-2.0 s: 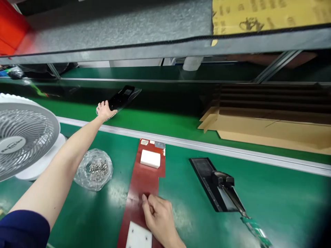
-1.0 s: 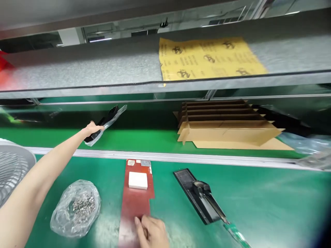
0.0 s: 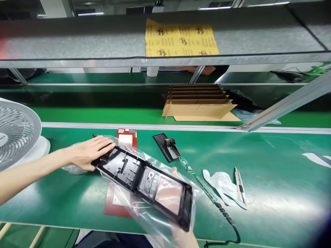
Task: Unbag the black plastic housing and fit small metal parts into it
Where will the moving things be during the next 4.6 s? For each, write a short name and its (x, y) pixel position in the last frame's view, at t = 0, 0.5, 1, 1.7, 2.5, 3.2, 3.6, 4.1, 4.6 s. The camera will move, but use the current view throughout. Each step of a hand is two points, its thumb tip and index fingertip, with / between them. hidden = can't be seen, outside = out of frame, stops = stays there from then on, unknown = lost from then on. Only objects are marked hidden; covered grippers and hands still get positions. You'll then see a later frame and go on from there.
black plastic housing with clear bag: (141, 179) (121, 185) (121, 161) (124, 153) (123, 156) stops
left hand: (96, 161)/(115, 144) (108, 148)/(134, 154) (108, 147)/(108, 135) (115, 158)/(116, 152) (116, 162)/(108, 149) (86, 153)/(89, 151) (83, 154)/(83, 151) (77, 149)/(76, 149) (95, 161)/(93, 160)

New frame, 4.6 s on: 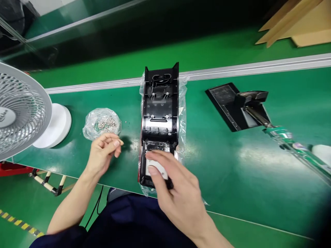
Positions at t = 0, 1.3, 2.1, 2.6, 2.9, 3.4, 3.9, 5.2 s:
small metal insert: (121, 142) (134, 155) (127, 149) (133, 154) (132, 155) (132, 156) (136, 156) (146, 144)
small metal insert: hidden (183, 172) (193, 170) (191, 168) (183, 171) (185, 170) (178, 168) (165, 146)
left hand: (121, 141)/(117, 138) (134, 155)/(134, 155) (127, 151)/(126, 145) (132, 155)/(132, 151) (132, 155)/(133, 153) (132, 155)/(131, 153) (135, 156)/(137, 156) (144, 146)/(146, 144)
right hand: (153, 164)/(146, 155) (183, 170)/(186, 171) (194, 174)/(198, 167) (190, 170)/(194, 164) (183, 168)/(183, 164) (185, 170)/(186, 165) (179, 167)/(177, 164) (169, 148)/(167, 150)

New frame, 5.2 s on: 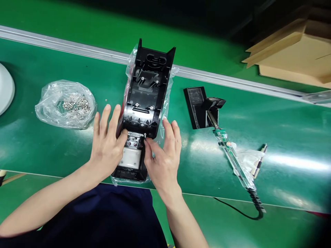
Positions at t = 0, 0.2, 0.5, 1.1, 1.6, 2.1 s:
left hand: (123, 134)/(126, 131) (121, 142)/(125, 136) (121, 141)/(125, 130) (121, 141)/(126, 131) (117, 139)/(124, 128) (105, 98)/(105, 101)
right hand: (150, 138)/(146, 139) (148, 144)/(146, 141) (144, 145)/(144, 137) (144, 145)/(144, 136) (147, 143)/(147, 135) (163, 148)/(168, 142)

